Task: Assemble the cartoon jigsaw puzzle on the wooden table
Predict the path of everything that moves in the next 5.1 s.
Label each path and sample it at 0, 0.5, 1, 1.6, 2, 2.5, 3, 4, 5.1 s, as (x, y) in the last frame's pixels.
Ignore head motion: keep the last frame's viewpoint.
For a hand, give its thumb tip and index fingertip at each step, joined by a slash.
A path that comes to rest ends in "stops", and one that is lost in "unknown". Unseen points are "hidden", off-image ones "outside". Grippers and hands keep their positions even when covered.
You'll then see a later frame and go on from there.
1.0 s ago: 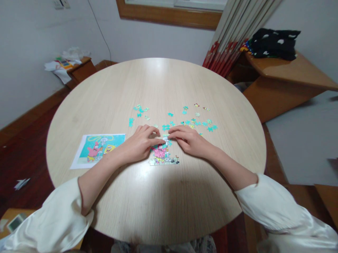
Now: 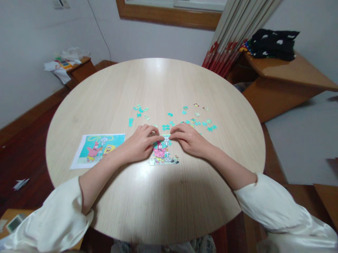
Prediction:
left hand: (152, 143)/(164, 141) (151, 137)/(161, 135) (145, 132)/(151, 137) (148, 136)/(158, 136) (151, 136)/(158, 138) (135, 124)/(139, 128) (128, 118)/(133, 117) (130, 120)/(134, 121) (134, 124)/(133, 126)
right hand: (175, 137)/(169, 142) (182, 130)/(173, 132) (191, 123)/(184, 124) (190, 123)/(184, 125) (190, 124)/(184, 125) (190, 124)/(184, 125) (190, 124)/(184, 125) (204, 118)/(197, 117) (213, 116)/(204, 115)

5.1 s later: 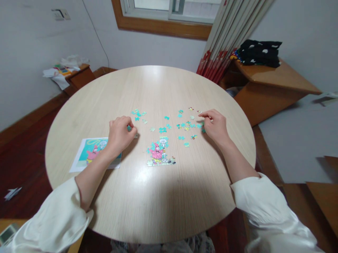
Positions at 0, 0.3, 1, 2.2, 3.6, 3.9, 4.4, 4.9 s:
teal puzzle piece with pale green swirl: hidden (207, 118) (207, 118) (207, 118) (207, 118) (209, 122) (206, 121) (170, 129)
left hand: (132, 128)/(132, 130) (132, 128)/(132, 130) (132, 128)/(131, 130) (133, 129)/(132, 130) (140, 131)/(140, 131) (142, 130)/(142, 131) (142, 129)/(143, 131) (150, 131)/(151, 133)
right hand: (207, 119)/(198, 118) (212, 117)/(203, 115) (216, 115)/(208, 111) (203, 125)/(202, 122) (210, 114)/(204, 114) (210, 120)/(208, 120) (207, 119)/(205, 124) (169, 129)/(169, 128)

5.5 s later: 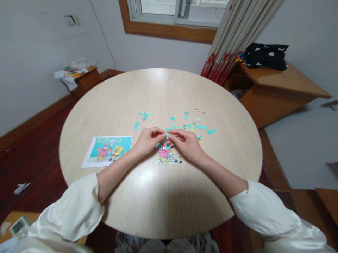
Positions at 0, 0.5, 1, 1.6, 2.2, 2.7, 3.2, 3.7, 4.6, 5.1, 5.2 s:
left hand: (166, 135)/(167, 136) (165, 136)/(164, 138) (164, 138)/(163, 140) (163, 138)/(163, 140) (163, 139)/(163, 141) (155, 136)/(162, 139) (153, 141)/(158, 146) (151, 138)/(154, 142) (158, 144)/(157, 146) stops
right hand: (166, 137)/(165, 135) (170, 137)/(167, 138) (171, 138)/(164, 139) (175, 138)/(164, 140) (173, 140)/(164, 142) (183, 132)/(174, 131) (190, 130)/(180, 128) (195, 127)/(185, 125) (196, 127)/(187, 125) stops

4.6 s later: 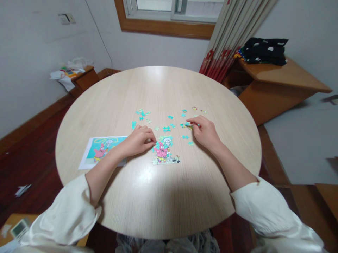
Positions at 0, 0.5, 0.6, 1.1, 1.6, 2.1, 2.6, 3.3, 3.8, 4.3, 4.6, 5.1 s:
left hand: (155, 143)/(154, 145) (155, 143)/(154, 145) (155, 143)/(154, 145) (155, 142)/(153, 145) (155, 142)/(153, 145) (156, 148)/(166, 149) (160, 151)/(168, 151) (157, 151)/(168, 152) stops
right hand: (194, 125)/(185, 123) (194, 125)/(185, 124) (194, 124)/(186, 124) (190, 126)/(185, 128) (187, 129)/(184, 132) (187, 130)/(183, 133) (194, 125)/(189, 125) (209, 119)/(201, 117) (202, 121)/(196, 120) (212, 118)/(205, 116) (197, 121)/(193, 121) (193, 125)/(189, 126)

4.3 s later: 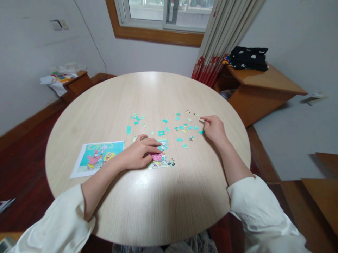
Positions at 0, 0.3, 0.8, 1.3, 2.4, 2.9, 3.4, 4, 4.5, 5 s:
teal puzzle piece with dark and yellow markings: (191, 138) (191, 138) (191, 138) (191, 138) (192, 138) (192, 139) (181, 139) (168, 144) (167, 148) (166, 150)
right hand: (205, 120)/(198, 119) (191, 124)/(187, 124) (187, 128)/(183, 129) (189, 129)/(186, 130) (192, 139)/(191, 140) (191, 141)/(191, 140) (180, 140)/(180, 140) (166, 147)/(166, 143) (168, 148)/(165, 149) (168, 149)/(163, 152)

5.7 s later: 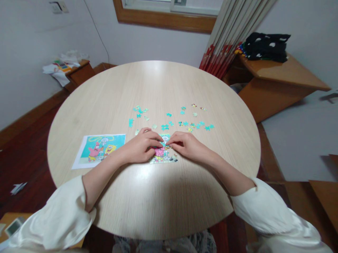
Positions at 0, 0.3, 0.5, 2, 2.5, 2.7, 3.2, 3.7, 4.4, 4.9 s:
teal puzzle piece with dark and yellow markings: (167, 146) (167, 146) (168, 144) (177, 136) (177, 135) (177, 134) (189, 124) (190, 124) (193, 125) (198, 138)
left hand: (152, 148)/(163, 150) (152, 148)/(164, 150) (152, 149)/(163, 150) (155, 150)/(165, 151) (155, 155)/(167, 158) (155, 156)/(167, 159) (155, 156)/(167, 159) (155, 156)/(167, 158) stops
right hand: (170, 144)/(165, 148) (170, 144)/(165, 148) (172, 143)/(166, 145) (183, 136)/(176, 137) (182, 135)/(175, 136) (180, 134)/(176, 135) (192, 123)/(187, 124) (192, 123)/(188, 124) (194, 124)/(192, 124) (200, 139)/(199, 138)

